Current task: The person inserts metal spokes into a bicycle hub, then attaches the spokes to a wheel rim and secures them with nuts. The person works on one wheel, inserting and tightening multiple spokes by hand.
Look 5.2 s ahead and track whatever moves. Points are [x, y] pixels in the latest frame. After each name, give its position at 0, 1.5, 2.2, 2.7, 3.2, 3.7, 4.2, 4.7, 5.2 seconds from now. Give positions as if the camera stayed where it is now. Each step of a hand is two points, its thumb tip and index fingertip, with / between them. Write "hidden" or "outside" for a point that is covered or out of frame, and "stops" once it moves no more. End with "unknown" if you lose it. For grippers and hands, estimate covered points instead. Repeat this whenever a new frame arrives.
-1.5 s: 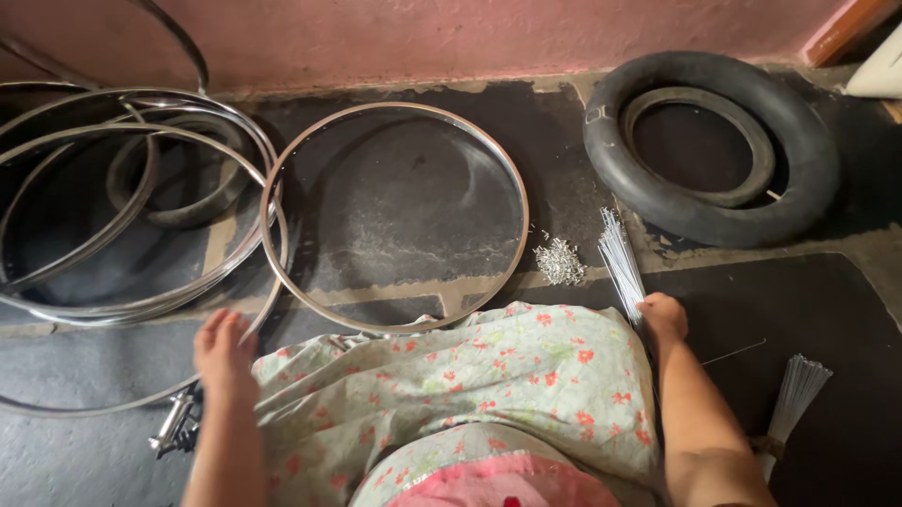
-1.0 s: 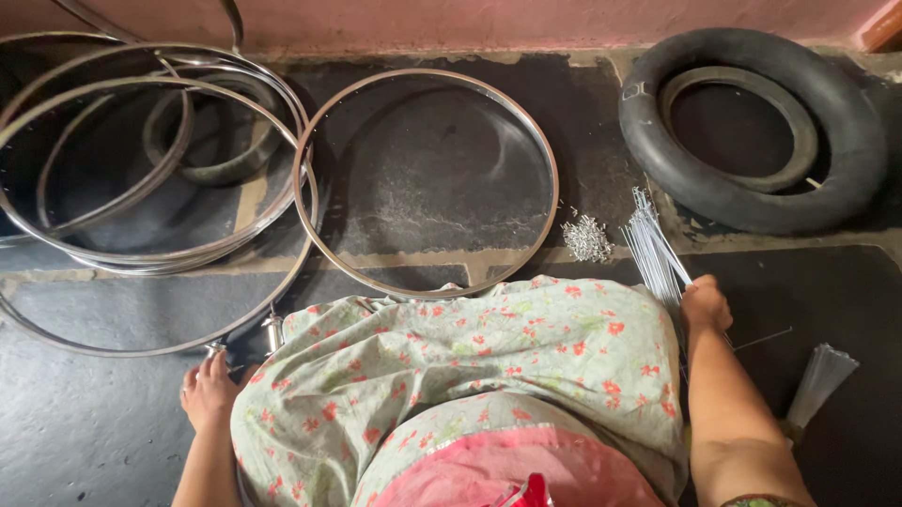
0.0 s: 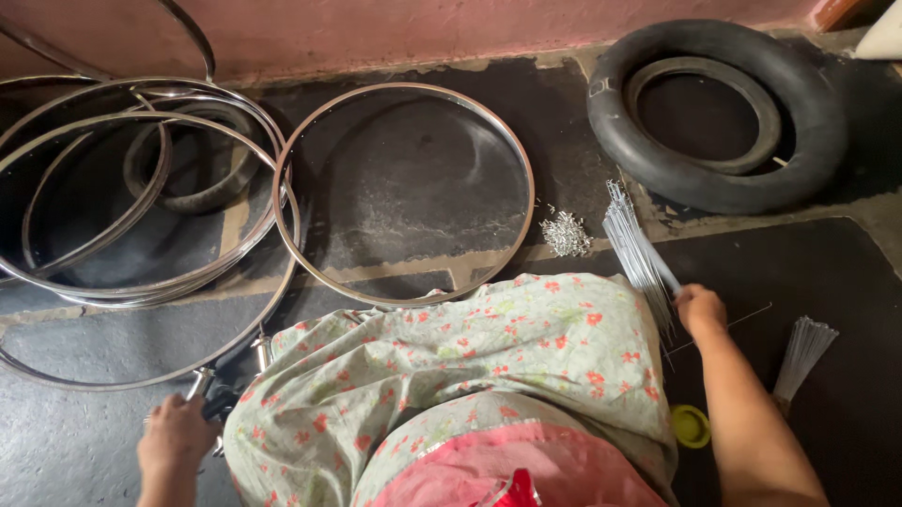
black bicycle hub: [214, 408] [405, 443] [442, 408] [457, 306] [460, 350] [403, 320] [423, 283] [369, 268] [370, 279]
small bunch of metal spokes: [658, 262] [818, 138] [686, 96] [478, 250] [492, 314] [439, 277] [436, 211] [497, 148] [484, 201]
left hand: [217, 422]/[201, 402] [412, 441]/[408, 394] [450, 394]/[476, 342] [472, 294]/[494, 238] [473, 346]/[503, 298] [415, 315]/[446, 259] [439, 285]/[456, 214] [372, 253]/[364, 222] [366, 275]/[370, 267]
right hand: [680, 292]/[672, 289] [873, 183]/[859, 174] [712, 152]/[695, 142] [523, 268]/[503, 272] [489, 84]/[471, 98] [764, 80]/[765, 66] [471, 283]/[456, 266] [479, 195]/[478, 191] [477, 221]/[479, 217]

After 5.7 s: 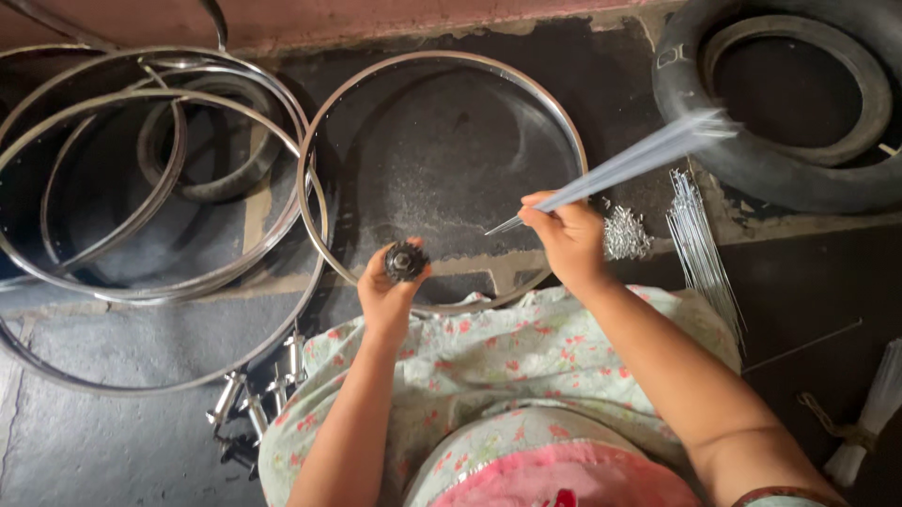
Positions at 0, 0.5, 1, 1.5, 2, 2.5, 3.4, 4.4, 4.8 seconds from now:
black bicycle hub: [404, 262] [445, 295] [480, 296] [497, 291] [469, 252] [439, 222] [523, 311] [509, 305] [515, 286]
small bunch of metal spokes: [616, 170] [787, 386] [868, 498] [730, 460] [443, 223] [713, 157] outside outside [421, 174]
left hand: [425, 268]/[408, 243] [467, 298]/[451, 266] [490, 306]/[485, 275] [503, 301]/[500, 265] [495, 264]/[477, 229] [445, 203]/[434, 192] [549, 318]/[541, 297] [530, 313]/[517, 291] [537, 307]/[527, 252]
right hand: [526, 213]/[529, 203] [565, 316]/[582, 303] [593, 346]/[626, 340] [574, 325]/[596, 316] [554, 226]/[550, 215] [617, 244]/[632, 229] [730, 373]/[768, 356] [656, 372]/[675, 355] [568, 288]/[568, 266]

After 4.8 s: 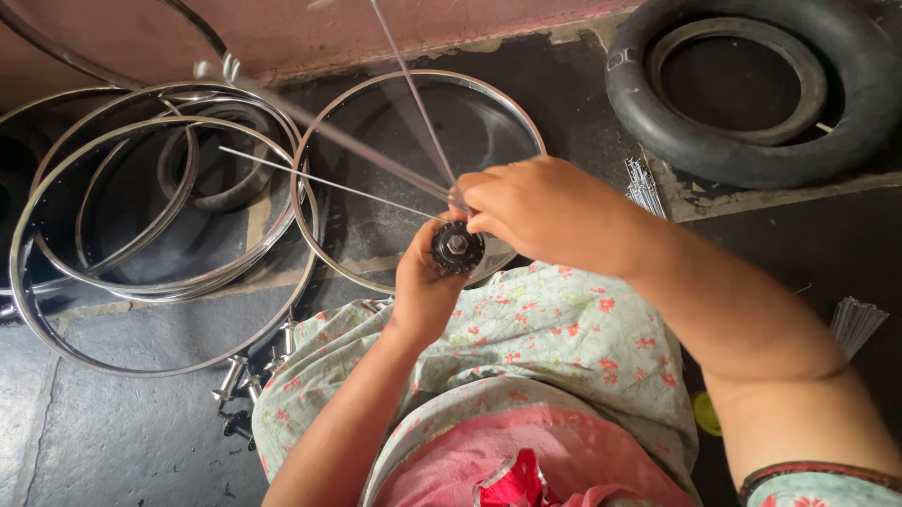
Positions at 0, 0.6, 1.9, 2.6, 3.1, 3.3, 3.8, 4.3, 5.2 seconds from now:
black bicycle hub: [457, 248] [427, 220] [436, 248] [420, 220] [382, 200] [377, 211] [372, 192] [393, 206] [381, 225]
small bunch of metal spokes: [345, 141] [706, 97] [302, 206] [477, 98] [507, 101] [484, 115] [488, 99] [569, 131] [515, 230]
left hand: [478, 266]/[464, 218] [454, 234]/[435, 209] [461, 254]/[437, 234] [454, 232]/[428, 212] [419, 200]/[396, 193] [382, 194]/[380, 210] [385, 198]/[376, 172] [416, 220]/[395, 183] [383, 223]/[380, 192]
right hand: [469, 227]/[470, 210] [549, 180]/[568, 168] [462, 243]/[450, 223] [511, 216]/[521, 194] [491, 215]/[501, 196] [492, 225]/[498, 208] [465, 195]/[477, 191] [465, 170]/[471, 159] [413, 221]/[419, 197]

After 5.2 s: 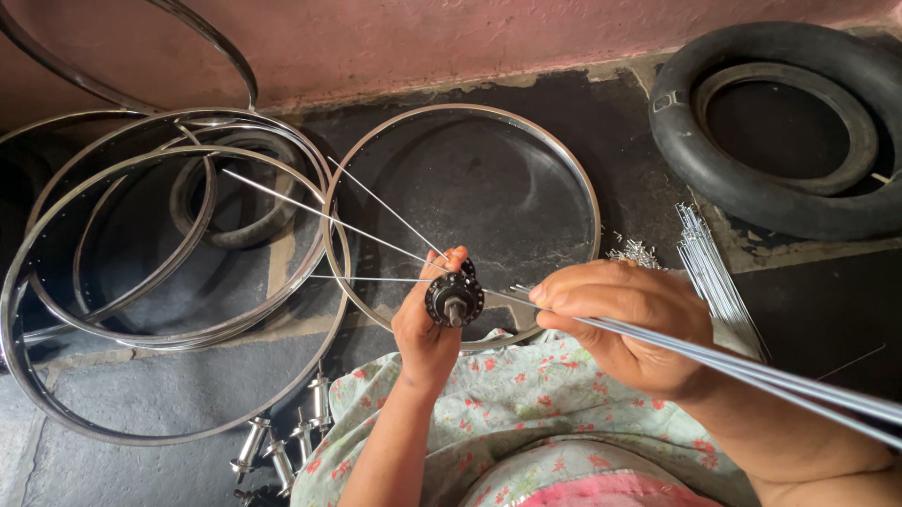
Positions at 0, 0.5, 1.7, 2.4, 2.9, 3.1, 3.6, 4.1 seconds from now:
black bicycle hub: [455, 296] [451, 290] [447, 268] [452, 261] [453, 261] [445, 256] stops
small bunch of metal spokes: [719, 361] [711, 350] [494, 148] [702, 197] [403, 157] [441, 135] [697, 212] [684, 237]
left hand: [453, 291]/[457, 259] [462, 290]/[455, 253] [447, 302]/[443, 243] [450, 308]/[439, 239] [452, 311]/[447, 240] [446, 310]/[437, 236] stops
right hand: [546, 323]/[563, 299] [537, 315]/[551, 289] [538, 268]/[547, 246] [496, 261]/[511, 249] [470, 260]/[475, 237] [504, 251]/[510, 231] [502, 261]/[526, 242] [486, 264]/[509, 248]

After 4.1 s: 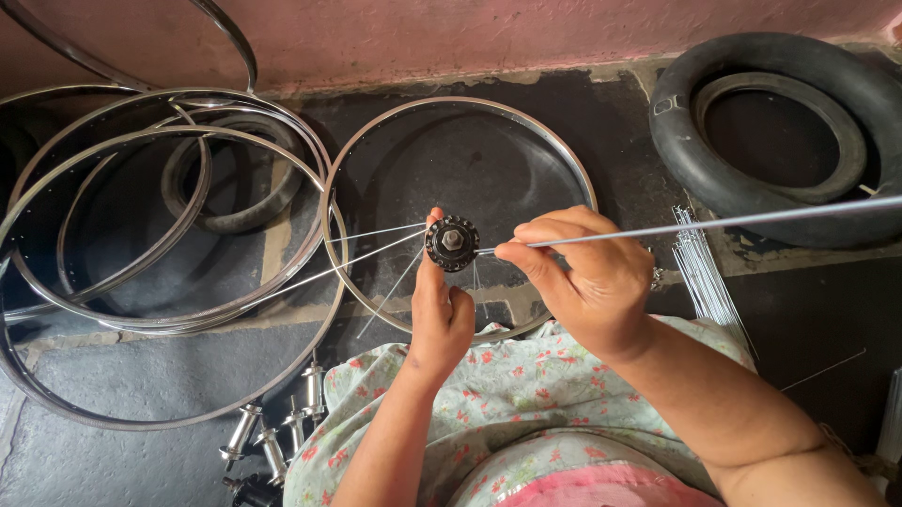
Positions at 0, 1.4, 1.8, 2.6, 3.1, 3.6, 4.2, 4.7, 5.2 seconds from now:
small bunch of metal spokes: [705, 224] [579, 128] [580, 104] [650, 123] [602, 117] hidden hidden hidden hidden
left hand: [452, 297]/[443, 223] [467, 301]/[433, 220] [463, 302]/[438, 221] [470, 303]/[443, 220] [467, 302]/[446, 221] [461, 299]/[431, 220] [457, 303]/[423, 218] [461, 303]/[435, 220] [450, 273]/[430, 226]
right hand: [502, 248]/[526, 232] [519, 239]/[526, 220] [514, 189]/[517, 177] [500, 229]/[511, 219] [480, 239]/[490, 226] [602, 201]/[607, 176] [714, 338]/[732, 328] [717, 335]/[731, 334] [760, 302]/[760, 303]

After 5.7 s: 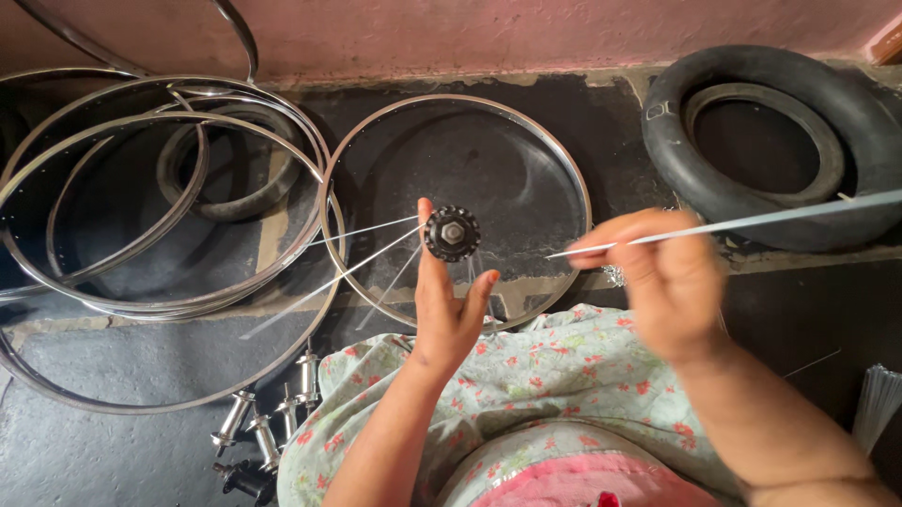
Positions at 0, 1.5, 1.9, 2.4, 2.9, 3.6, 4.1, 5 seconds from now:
black bicycle hub: [451, 234] [477, 238] [477, 233] [533, 230] [556, 266] [532, 216] [521, 218] [521, 236]
left hand: [491, 274]/[440, 213] [501, 282]/[470, 225] [517, 287]/[471, 232] [523, 334]/[536, 320] [560, 237]/[559, 185] [537, 225]/[541, 210] [528, 235]/[528, 220] [523, 251]/[523, 234]
right hand: [624, 244]/[622, 239] [475, 249]/[481, 197] [485, 230]/[484, 209] [537, 206]/[557, 182] [612, 208]/[622, 170] [686, 323]/[705, 325] [735, 305]/[741, 308] [657, 327]/[667, 320]

